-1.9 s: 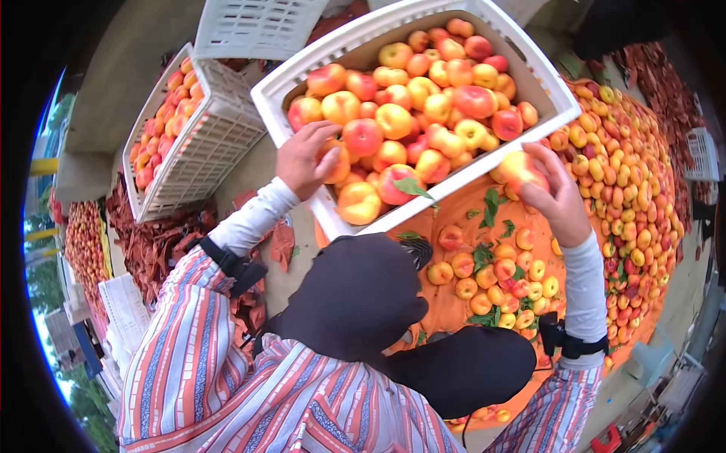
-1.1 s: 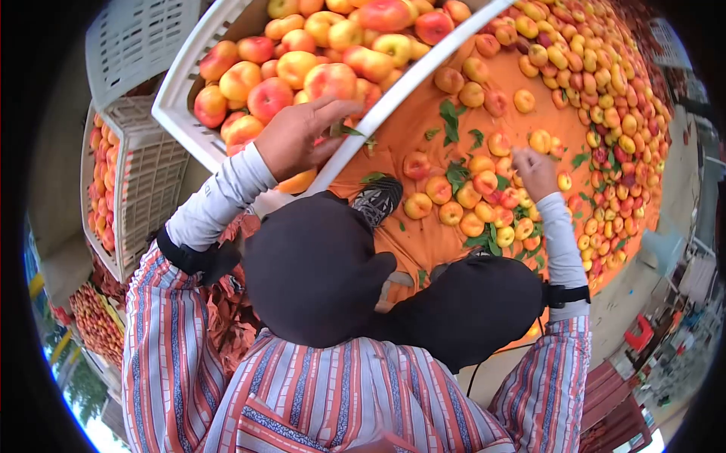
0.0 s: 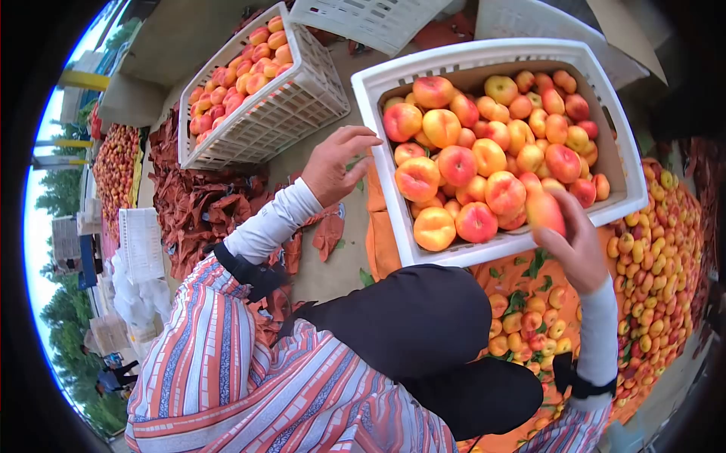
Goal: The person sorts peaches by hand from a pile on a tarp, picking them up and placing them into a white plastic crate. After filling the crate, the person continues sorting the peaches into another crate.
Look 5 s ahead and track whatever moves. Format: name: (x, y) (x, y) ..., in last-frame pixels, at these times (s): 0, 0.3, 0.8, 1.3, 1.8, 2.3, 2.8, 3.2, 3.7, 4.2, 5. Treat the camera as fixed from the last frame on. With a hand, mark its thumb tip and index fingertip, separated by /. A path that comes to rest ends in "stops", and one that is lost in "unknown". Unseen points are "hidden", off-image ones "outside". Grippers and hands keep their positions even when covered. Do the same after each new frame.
red-orange peach: (544, 212) (412, 125) (406, 128) (410, 136) (437, 124) (403, 140) (401, 138) (407, 139) stops
red and yellow peach: (402, 121) (402, 121) (402, 121) (409, 117) (406, 125) (401, 110) (400, 107) (409, 106) stops
yellow blushed peach: (498, 305) (498, 305) (498, 305) (498, 305) (498, 305) (498, 305) (498, 305) (498, 305) (498, 305) (497, 304) (564, 182)
left hand: (366, 162)/(378, 143) (350, 146)/(360, 127) (380, 104)/(390, 87) (398, 120)/(416, 102) (389, 125)/(409, 108) (390, 110)/(408, 96) (393, 113)/(400, 89) (398, 115)/(412, 88) (404, 111)/(412, 90) (410, 111)/(415, 89) (411, 104)/(407, 90)
right hand: (539, 230)/(547, 189) (416, 150)/(418, 108) (426, 97)/(434, 92) (421, 142)/(429, 118) (434, 125)/(449, 109) (405, 141)/(419, 126) (406, 158)/(409, 132) (607, 245)/(619, 233) (522, 327)/(545, 318) (493, 312)/(502, 293) (552, 203)/(570, 162)

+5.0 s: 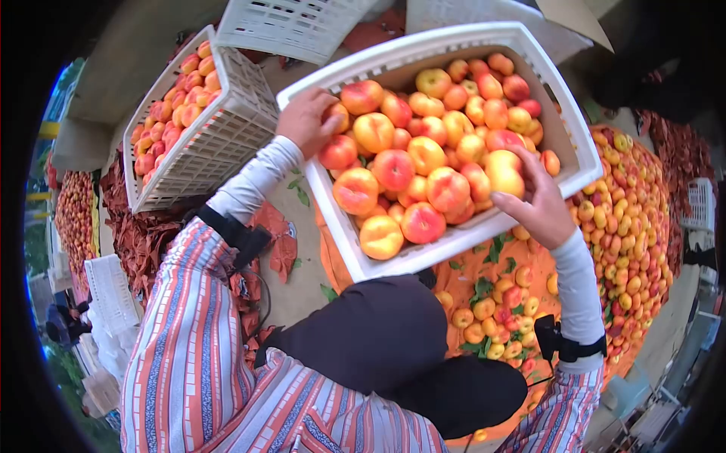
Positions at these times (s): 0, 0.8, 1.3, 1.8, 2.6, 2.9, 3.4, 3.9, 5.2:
orange peach: (524, 275) (524, 275) (524, 275) (582, 232) (407, 77) stops
red-orange peach: (538, 241) (538, 241) (538, 241) hidden hidden hidden (522, 226) (531, 210) (492, 105)
left hand: (338, 117)/(333, 102) (336, 117)/(338, 100) (338, 113)/(343, 98) (339, 113)/(340, 100) (343, 116)/(346, 95) (418, 138)/(435, 103) (419, 137)/(438, 105) (414, 138)/(433, 104) (434, 112)/(441, 78)
right hand: (494, 198)/(510, 150) (535, 127)/(542, 109) (540, 263)/(553, 258) (577, 236)/(585, 227) (472, 129)/(480, 104) (586, 210)/(587, 203) (520, 225)/(530, 216) (531, 204)/(539, 207) (516, 68)/(520, 53)

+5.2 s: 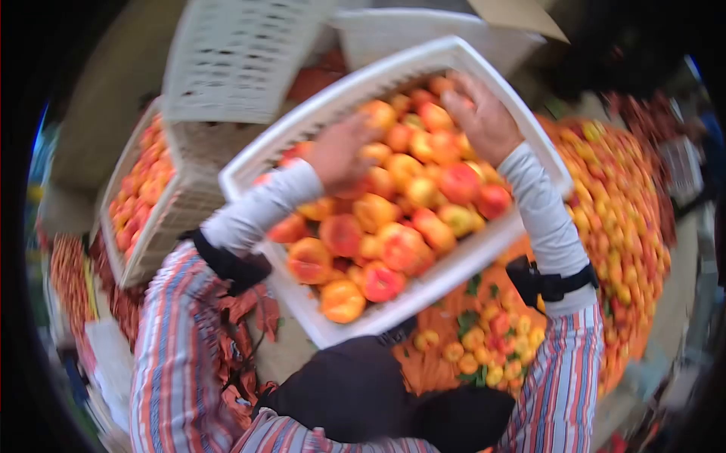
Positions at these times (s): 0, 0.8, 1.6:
right hand: (447, 98)/(452, 78) (536, 216)/(551, 208) (561, 195)/(571, 183)

